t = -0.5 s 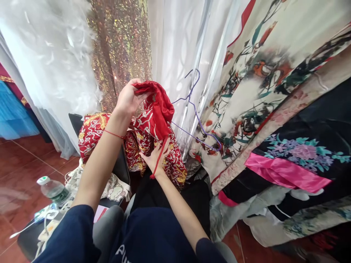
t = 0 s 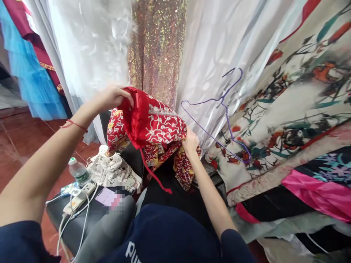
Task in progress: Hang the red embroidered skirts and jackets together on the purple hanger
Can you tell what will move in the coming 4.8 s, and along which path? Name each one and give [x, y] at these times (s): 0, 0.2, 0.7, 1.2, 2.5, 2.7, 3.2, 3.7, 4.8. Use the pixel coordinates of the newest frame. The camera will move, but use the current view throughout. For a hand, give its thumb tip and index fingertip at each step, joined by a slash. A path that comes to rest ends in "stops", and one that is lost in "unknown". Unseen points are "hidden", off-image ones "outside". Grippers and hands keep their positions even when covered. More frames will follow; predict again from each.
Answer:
red embroidered skirt: [157, 131] [156, 120] [115, 107] [117, 136] [109, 126] [110, 124] [97, 121] [154, 116] [154, 179]
left hand: [120, 101]/[132, 104] [112, 96]/[123, 97] [43, 103]/[56, 103] [91, 156]/[87, 159] [104, 140]/[93, 126] [94, 138]/[95, 129] [89, 135]/[82, 121] [123, 128]/[116, 121] [158, 141]/[157, 145]
right hand: [185, 137]/[187, 127] [185, 126]/[184, 116] [154, 95]/[151, 85] [136, 126]/[121, 117] [123, 115]/[116, 108] [121, 118]/[116, 106] [104, 101]/[99, 98] [172, 104]/[168, 95] [172, 180]/[158, 166]

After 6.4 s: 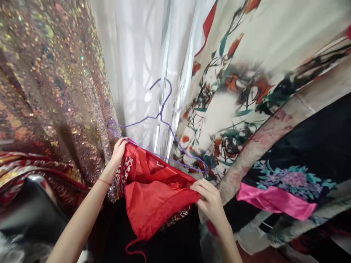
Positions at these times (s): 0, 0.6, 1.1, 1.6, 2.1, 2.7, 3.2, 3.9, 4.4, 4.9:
red embroidered skirt: [156, 191] [164, 181] [167, 181] [160, 178] [161, 187] [159, 179] [157, 175] [157, 168] [155, 171] [160, 167]
purple wire hanger: [159, 131] [159, 131] [159, 131] [159, 131] [159, 131] [159, 131] [159, 131] [164, 127] [164, 127] [169, 122]
left hand: [127, 141]/[128, 141] [135, 146]/[133, 148] [134, 145]/[132, 147] [131, 150]/[129, 153] [126, 181]/[114, 186] [113, 146]/[114, 152] unknown
right hand: [194, 189]/[189, 192] [205, 176]/[199, 175] [208, 170]/[203, 169] [191, 151]/[189, 151] [189, 154]/[191, 160] [190, 154]/[198, 163] [194, 152]/[202, 159] [193, 154]/[195, 145] [173, 141]/[172, 145] [149, 134]/[150, 139]

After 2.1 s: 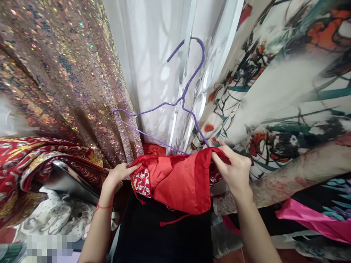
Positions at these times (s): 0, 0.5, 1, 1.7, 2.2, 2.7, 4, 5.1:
red embroidered skirt: [175, 181] [173, 174] [171, 168] [172, 163] [170, 168] [175, 166] [170, 164] [178, 169]
purple wire hanger: [177, 115] [177, 115] [177, 115] [187, 117] [189, 116] [197, 111] [191, 115] hidden
left hand: [141, 168]/[129, 171] [126, 133]/[127, 139] unknown
right hand: [213, 150]/[215, 157] [215, 150]/[225, 163] [220, 148]/[230, 157] [218, 149]/[222, 139] [194, 133]/[192, 138] [164, 124]/[164, 129] [199, 158]/[212, 151] [252, 166]/[244, 163]

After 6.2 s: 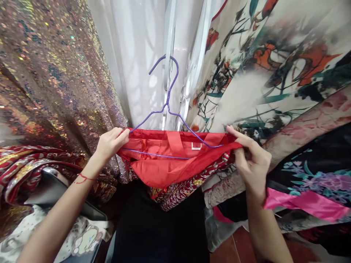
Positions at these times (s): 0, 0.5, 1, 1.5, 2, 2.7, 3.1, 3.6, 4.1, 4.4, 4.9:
red embroidered skirt: [173, 167] [178, 170] [172, 167] [167, 168] [162, 169] [152, 163] [153, 162] [155, 167] [151, 156] [147, 162] [148, 163]
left hand: [125, 133]/[128, 134] [130, 136]/[129, 136] [126, 134]/[127, 136] [127, 133]/[126, 136] [124, 150]/[97, 134] [96, 125]/[99, 132] [100, 129]/[100, 133] [100, 128]/[103, 134] [75, 123]/[80, 122] [99, 129]/[93, 127] [76, 107]/[80, 110]
right hand: [233, 146]/[225, 143] [257, 145]/[253, 154] [212, 118]/[214, 128] [211, 129]/[203, 130] [190, 139]/[199, 149] [191, 139]/[200, 149] [193, 169]/[188, 148] [198, 157]/[197, 154] [207, 130]/[200, 130] [188, 140]/[179, 141] [189, 143]/[184, 145]

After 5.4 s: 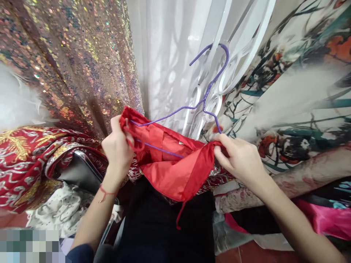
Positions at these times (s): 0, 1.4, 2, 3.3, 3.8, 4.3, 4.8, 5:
red embroidered skirt: [173, 161] [181, 161] [180, 163] [172, 155] [167, 148] [182, 146] stops
purple wire hanger: [199, 117] [199, 107] stops
left hand: [123, 124]/[121, 118] [146, 136]/[142, 111] [154, 137]/[146, 131] [144, 117]/[146, 116] [150, 121]/[145, 124] [154, 122]/[149, 127] [155, 122]/[153, 124] [155, 121]/[152, 124]
right hand: [215, 144]/[214, 147] [154, 114]/[153, 117] [153, 117]/[153, 119] [154, 115]/[157, 119] [156, 116]/[156, 119] [146, 160]/[146, 162] [148, 155]/[150, 158] [148, 154]/[149, 156]

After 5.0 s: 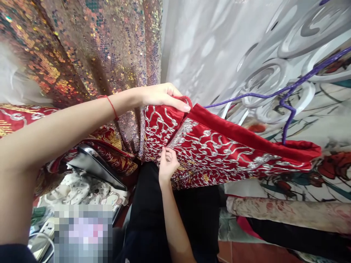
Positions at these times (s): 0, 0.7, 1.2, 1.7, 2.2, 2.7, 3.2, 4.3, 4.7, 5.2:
red embroidered skirt: [214, 148] [212, 150] [213, 150] [218, 151] [218, 151] [221, 150] [221, 150] [220, 151] [224, 153] [227, 156]
left hand: [188, 111]/[180, 114] [190, 111]/[180, 114] [191, 113]/[184, 117] [191, 113]/[187, 119] [190, 113]/[188, 119] [191, 112]/[187, 117] [191, 111]/[188, 116] [191, 112]/[189, 118] [191, 110]/[188, 116] [168, 144]/[169, 141]
right hand: [164, 148]/[164, 150] [166, 155]/[163, 158] [165, 156]/[164, 158] [169, 155]/[166, 157] [168, 157]/[166, 156] [170, 152]/[167, 153] [171, 149]/[167, 149] [169, 141]/[169, 144] [172, 140]/[173, 140] [174, 142]/[171, 143]

